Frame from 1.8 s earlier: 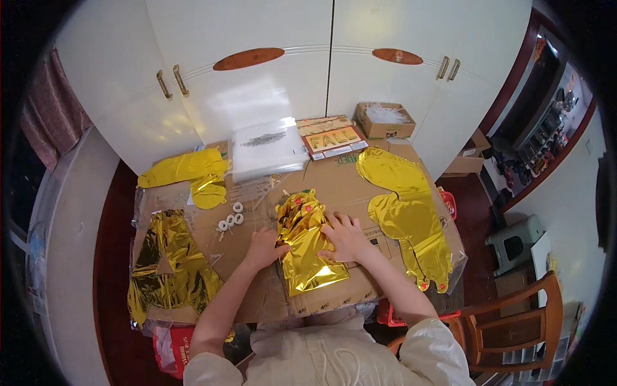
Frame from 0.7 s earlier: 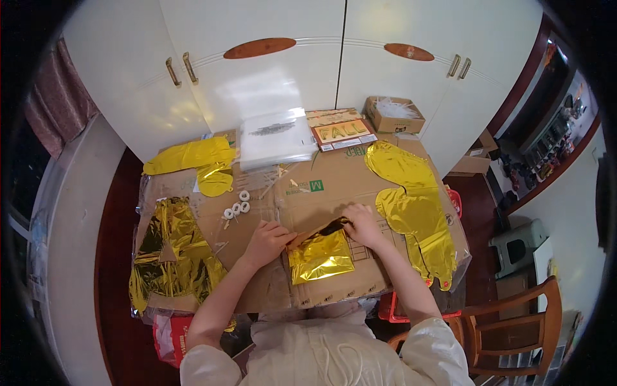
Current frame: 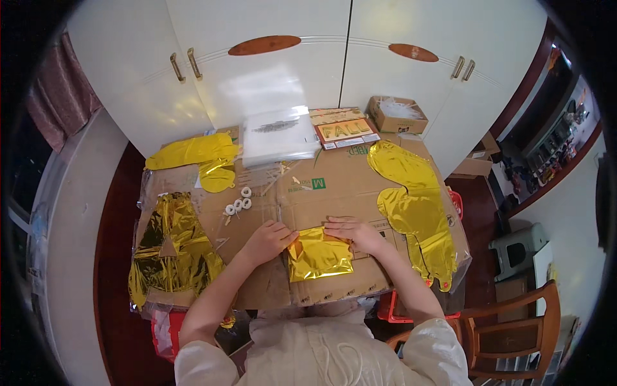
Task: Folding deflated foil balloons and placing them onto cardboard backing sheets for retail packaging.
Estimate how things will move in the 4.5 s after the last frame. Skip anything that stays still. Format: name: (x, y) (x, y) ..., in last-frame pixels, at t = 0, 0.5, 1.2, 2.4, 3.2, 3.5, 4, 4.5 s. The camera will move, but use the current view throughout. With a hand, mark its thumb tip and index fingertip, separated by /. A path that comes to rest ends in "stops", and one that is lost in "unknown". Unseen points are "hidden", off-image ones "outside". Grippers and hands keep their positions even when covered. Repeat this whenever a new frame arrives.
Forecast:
left hand: (289, 241)/(295, 234) (286, 243)/(295, 234) (281, 237)/(284, 231) (301, 287)/(303, 263) (298, 278)/(300, 253) (298, 278)/(299, 254) (320, 311)/(317, 283) (318, 317)/(310, 284)
right hand: (343, 243)/(325, 231) (341, 242)/(323, 234) (339, 246)/(320, 243) (350, 237)/(330, 235) (363, 241)/(346, 225) (337, 270)/(325, 244) (335, 277)/(318, 252) (334, 277)/(313, 259)

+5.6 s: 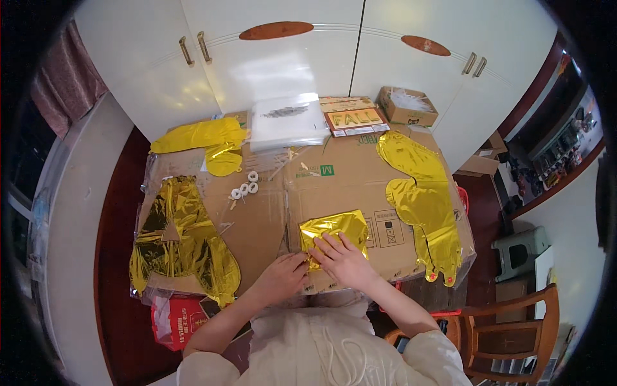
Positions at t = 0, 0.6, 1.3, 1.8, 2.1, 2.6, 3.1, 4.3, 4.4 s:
left hand: (306, 280)/(308, 267) (294, 229)/(299, 219) (298, 221)/(297, 220) (302, 220)/(298, 219) (302, 219)/(296, 216) (301, 215)/(296, 214) (330, 265)/(326, 233) (332, 268)/(319, 226) (333, 264)/(319, 222)
right hand: (324, 266)/(314, 248) (319, 268)/(311, 248) (317, 270)/(308, 250) (316, 270)/(309, 248) (316, 271)/(309, 247) (316, 271)/(308, 249) (320, 274)/(314, 259) (326, 243)/(326, 217) (325, 244)/(325, 217)

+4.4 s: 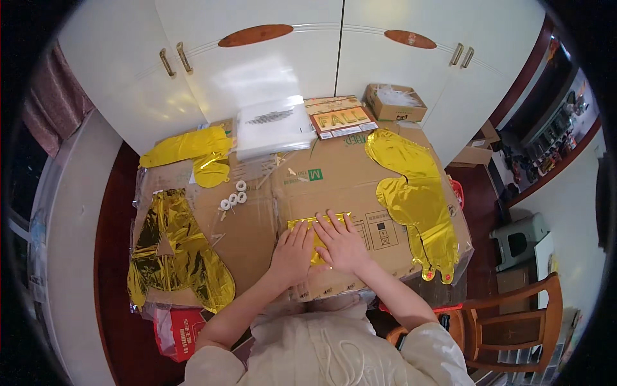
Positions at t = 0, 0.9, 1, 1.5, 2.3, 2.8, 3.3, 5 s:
folded gold foil balloon bundle: (321, 241) (320, 241) (325, 240) (323, 241) (317, 248) (309, 241) (305, 238) (315, 229)
left hand: (327, 269)/(310, 228) (320, 260)/(300, 220) (320, 259)/(299, 219) (317, 262)/(298, 221) (287, 255)/(294, 248) (288, 246)/(290, 236) (283, 245)/(283, 233) (294, 235)/(297, 227)
right hand: (318, 249)/(317, 222) (324, 246)/(338, 213) (337, 240)/(348, 210) (335, 275)/(337, 240) (350, 243)/(345, 233) (349, 247)/(341, 241) (347, 256)/(348, 253) (344, 222)/(342, 225)

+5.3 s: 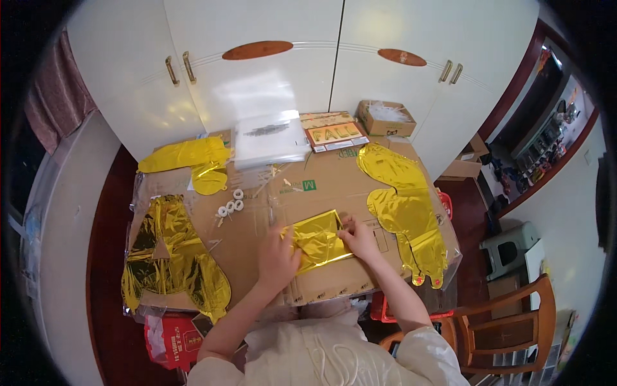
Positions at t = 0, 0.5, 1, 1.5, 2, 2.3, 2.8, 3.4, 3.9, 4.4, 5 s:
folded gold foil balloon bundle: (315, 242) (314, 243) (314, 245) (313, 247) (315, 248) (317, 248) (320, 251) (321, 249) (309, 249) (308, 252) (311, 256)
left hand: (300, 250)/(289, 225) (328, 265)/(315, 231) (329, 265)/(312, 230) (314, 273)/(291, 234) (302, 262)/(288, 233) (298, 264)/(287, 233) (296, 263)/(291, 229) (323, 270)/(319, 240) (321, 272)/(311, 239) (311, 278)/(286, 241) (296, 269)/(291, 244)
right hand: (338, 231)/(344, 225) (338, 234)/(343, 228) (326, 238)/(323, 218) (321, 244)/(321, 216) (324, 240)/(321, 216) (330, 237)/(326, 215) (332, 239)/(327, 221) (345, 235)/(342, 218) (319, 250)/(318, 224) (315, 254)/(318, 222) (338, 275)/(343, 258)

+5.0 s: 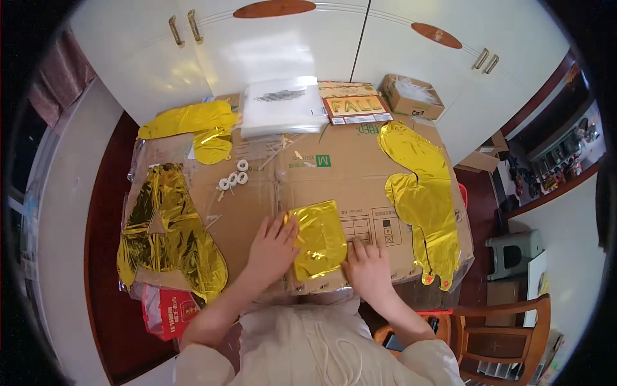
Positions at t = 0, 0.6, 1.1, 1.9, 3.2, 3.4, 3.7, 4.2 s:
folded gold foil balloon bundle: (317, 239) (320, 233) (315, 239) (316, 245) (325, 248) (326, 249) (323, 227) (323, 204)
right hand: (344, 264)/(352, 246) (329, 253)/(333, 228) (330, 239)/(329, 211) (332, 256)/(345, 217) (319, 239)/(313, 211) (316, 235)/(316, 218) (330, 220)/(328, 210) (328, 230)/(328, 217)

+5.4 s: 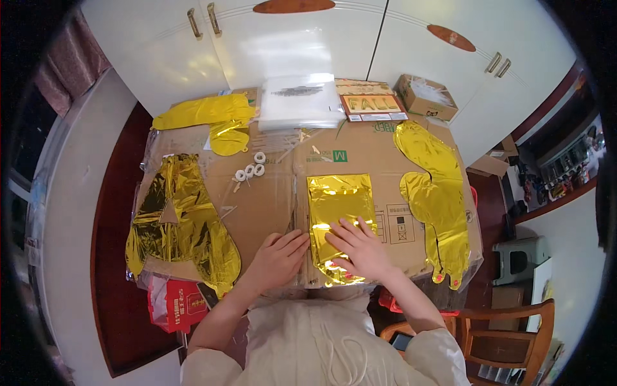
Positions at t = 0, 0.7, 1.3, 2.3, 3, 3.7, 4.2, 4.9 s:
left hand: (300, 259)/(308, 242) (305, 266)/(313, 248) (296, 264)/(308, 251) (300, 262)/(311, 250) (321, 265)/(321, 245) (318, 267)/(320, 246) (315, 250)/(317, 229) (318, 236)/(319, 209)
right hand: (333, 261)/(330, 235) (331, 263)/(325, 237) (332, 265)/(331, 233) (330, 264)/(325, 240) (330, 263)/(327, 235) (339, 213)/(339, 186) (335, 216)/(332, 191) (333, 218)/(331, 190)

